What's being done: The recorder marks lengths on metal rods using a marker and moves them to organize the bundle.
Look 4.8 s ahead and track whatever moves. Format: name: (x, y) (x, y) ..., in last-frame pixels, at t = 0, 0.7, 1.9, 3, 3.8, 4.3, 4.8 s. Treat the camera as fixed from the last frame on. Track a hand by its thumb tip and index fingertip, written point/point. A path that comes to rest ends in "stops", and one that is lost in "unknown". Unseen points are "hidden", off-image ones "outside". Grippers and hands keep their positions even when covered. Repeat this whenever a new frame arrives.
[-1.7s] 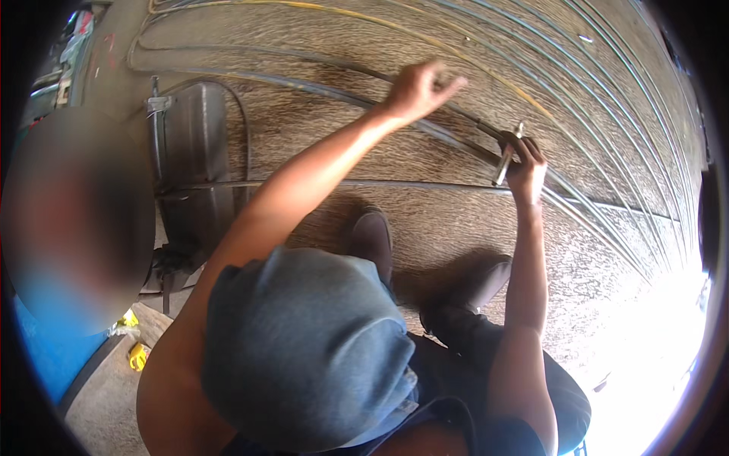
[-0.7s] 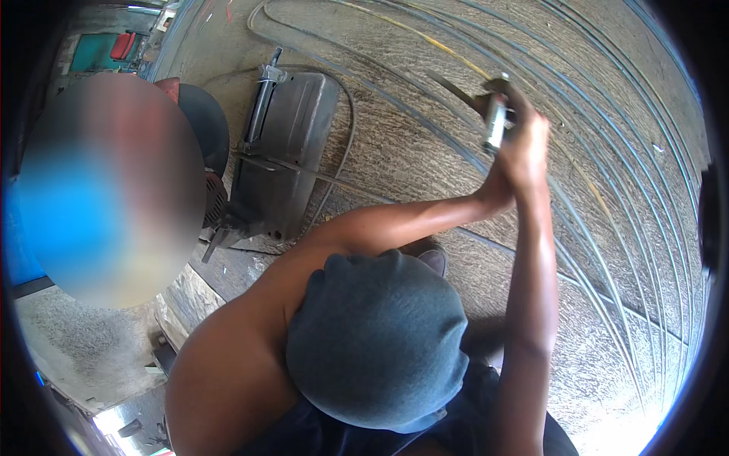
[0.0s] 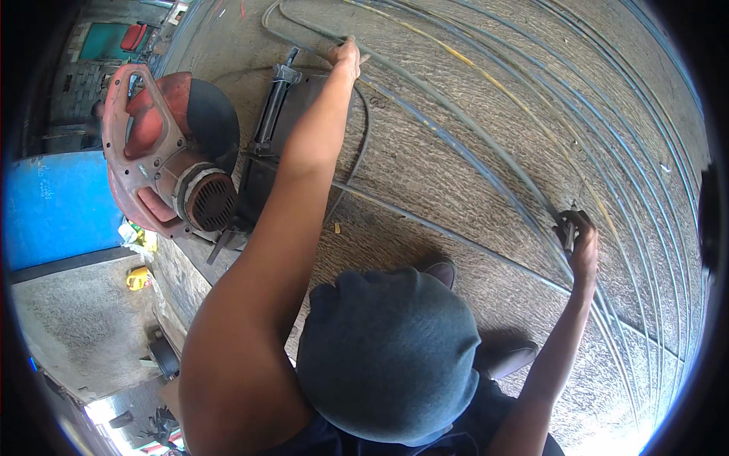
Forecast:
white marker pen: (569, 231) (485, 150) (448, 116) (639, 281) (620, 315) (617, 328) (620, 326)
short straight metal rod: (518, 173) (477, 128) (483, 138) (584, 198) (550, 203) (553, 214) (553, 214)
long U-bent metal rod: (473, 160) (473, 160) (473, 160) (473, 160) (483, 171) (487, 173) (485, 178)
small black marker cap: hidden (393, 78) (411, 87) (396, 130) (409, 117) (399, 118) hidden
left hand: (351, 35)/(352, 42) (413, 68)/(393, 66) (422, 77)/(411, 72) (401, 116)/(393, 116) (417, 110)/(417, 117) (412, 111)/(407, 119) (416, 112)/(415, 125)
right hand: (559, 231)/(564, 213) (485, 140)/(478, 131) (448, 115)/(447, 102) (627, 260)/(626, 261) (613, 292)/(611, 297) (613, 306)/(610, 308) (611, 304)/(609, 307)

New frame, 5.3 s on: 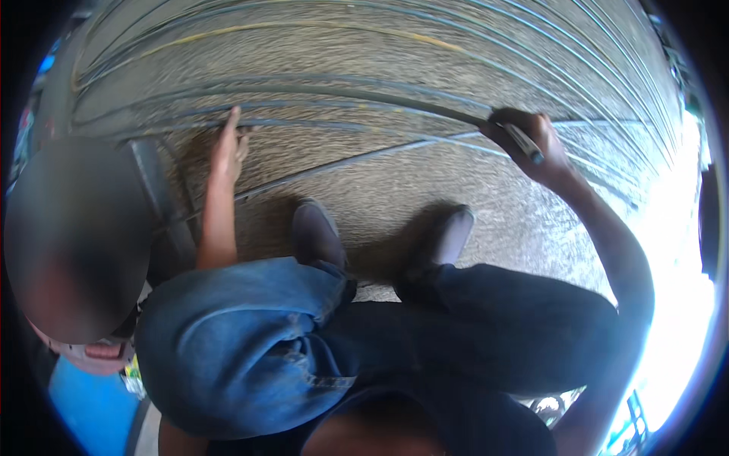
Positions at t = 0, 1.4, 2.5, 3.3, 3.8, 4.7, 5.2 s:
white marker pen: (523, 141) (483, 114) hidden hidden hidden hidden hidden
short straight metal rod: (439, 111) (451, 101) hidden hidden hidden hidden hidden
left hand: (237, 115)/(243, 121) (221, 104)/(220, 123) unknown
right hand: (485, 130)/(487, 125) (464, 110)/(471, 112) unknown

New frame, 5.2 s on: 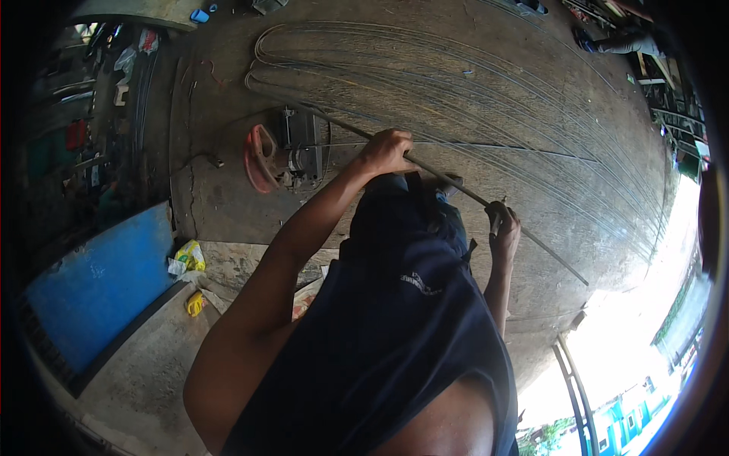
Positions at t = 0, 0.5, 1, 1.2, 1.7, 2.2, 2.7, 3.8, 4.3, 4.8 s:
white marker pen: (498, 220) (567, 235) (609, 235) (620, 260) (634, 286) (654, 299) (657, 305) (665, 310) (670, 308) (676, 302)
short straight metal rod: (447, 179) (531, 197) (599, 211) (617, 244) (634, 276) (654, 290) (659, 298) (667, 307) (672, 307) (677, 300)
small black marker cap: hidden hidden hidden (606, 212) (633, 257) (653, 276) (660, 287) (670, 304) (673, 306) (679, 299)
left hand: (417, 170)/(402, 152) (510, 189)/(497, 171) (584, 198)/(581, 184) (605, 223)/(605, 211) (631, 264)/(632, 255) (651, 280)/(652, 275) (658, 292)/(659, 286) (669, 308)/(669, 304) (672, 308)/(673, 305) (678, 302)/(678, 299)
right hand: (494, 210)/(493, 207) (563, 226)/(564, 221) (610, 236)/(609, 231) (622, 257)/(621, 254) (636, 284)/(635, 283) (655, 297)/(656, 295) (656, 306)/(660, 303) (666, 310)/(666, 307) (671, 308)/(672, 305) (676, 302)/(677, 299)

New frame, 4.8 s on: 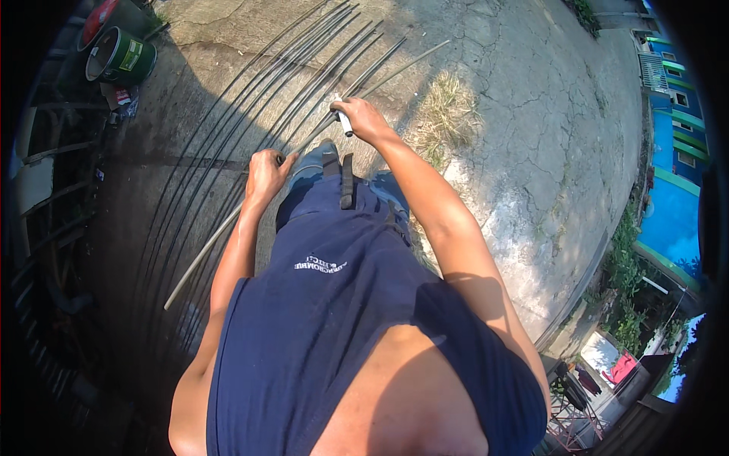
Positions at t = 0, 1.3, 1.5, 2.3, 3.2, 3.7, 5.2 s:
white marker pen: (343, 117) (376, 85) (377, 81) (368, 81) (357, 81) (364, 80) (367, 78)
short straight metal rod: (311, 138) (349, 92) (350, 91) (347, 89) (343, 94) (346, 94) (332, 110)
small black marker cap: (279, 160) (327, 118) (322, 119) (314, 124) (313, 127) (322, 127) (291, 153)
left hand: (296, 156)/(277, 169) (333, 113)/(328, 117) (327, 116)/(322, 119) (320, 121)/(315, 125) (319, 123)/(314, 127) (326, 125)/(322, 127) (298, 149)/(292, 153)
right hand: (343, 116)/(331, 111) (375, 90)/(367, 83) (375, 86)/(369, 79) (367, 81)/(361, 79) (359, 81)/(350, 78) (364, 84)/(358, 78) (363, 81)/(361, 74)

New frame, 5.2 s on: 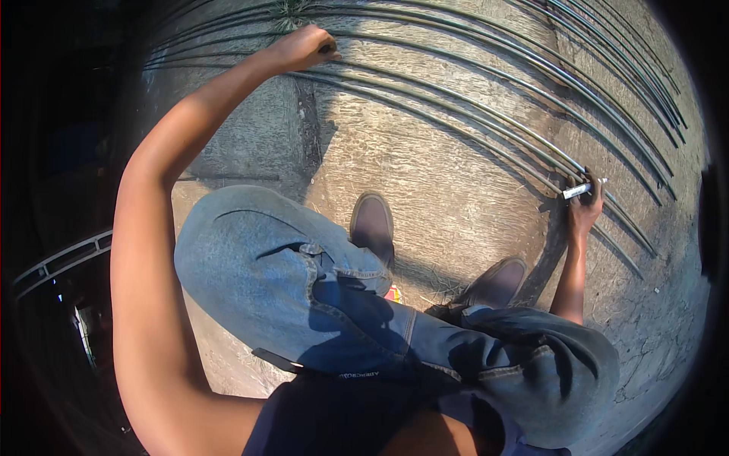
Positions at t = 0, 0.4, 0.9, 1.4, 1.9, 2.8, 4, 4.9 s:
white marker pen: (580, 189) (581, 186) (568, 169) (574, 174) (643, 242) (642, 237) (636, 204) outside
short straight metal rod: (484, 120) (465, 107) (491, 113) (536, 143) (563, 160) (562, 158) (503, 123) (401, 82)
small black marker cap: (326, 48) (363, 75) (333, 77) (345, 74) (361, 77) (364, 77) hidden (294, 70)
left hand: (340, 57)/(332, 53) (375, 83)/(372, 61) (351, 72)/(351, 63) (360, 74)/(356, 60) (368, 74)/(369, 66) (373, 75)/(372, 68) (386, 81)/(386, 71) (299, 61)/(293, 49)
right hand: (571, 179)/(585, 170) (577, 180)/(587, 167) (563, 169)/(579, 161) (569, 179)/(584, 162) (640, 241)/(647, 247) (638, 233)/(645, 243) (634, 192)/(644, 192) (310, 20)/(322, 21)

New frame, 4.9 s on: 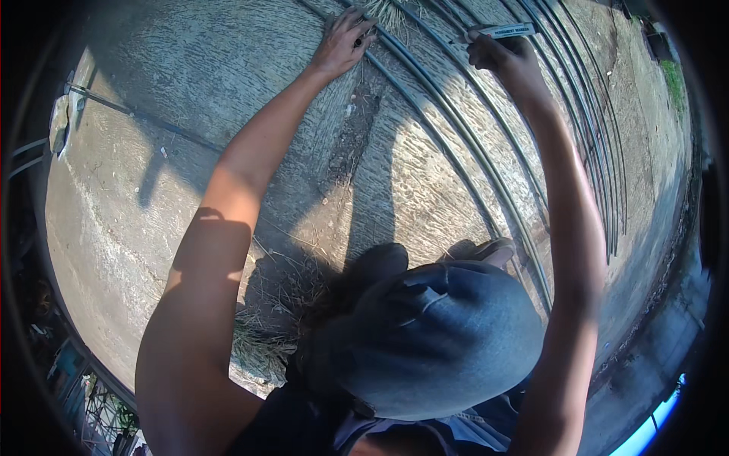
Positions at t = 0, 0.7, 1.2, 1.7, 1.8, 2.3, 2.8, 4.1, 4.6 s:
white marker pen: (501, 32) (430, 17) (428, 16) (426, 17) (431, 17) stops
short straight metal rod: (478, 154) (398, 44) stops
right hand: (476, 42)/(471, 44) (401, 20)/(407, 26) (400, 23)/(407, 26) (402, 23)/(407, 26) stops

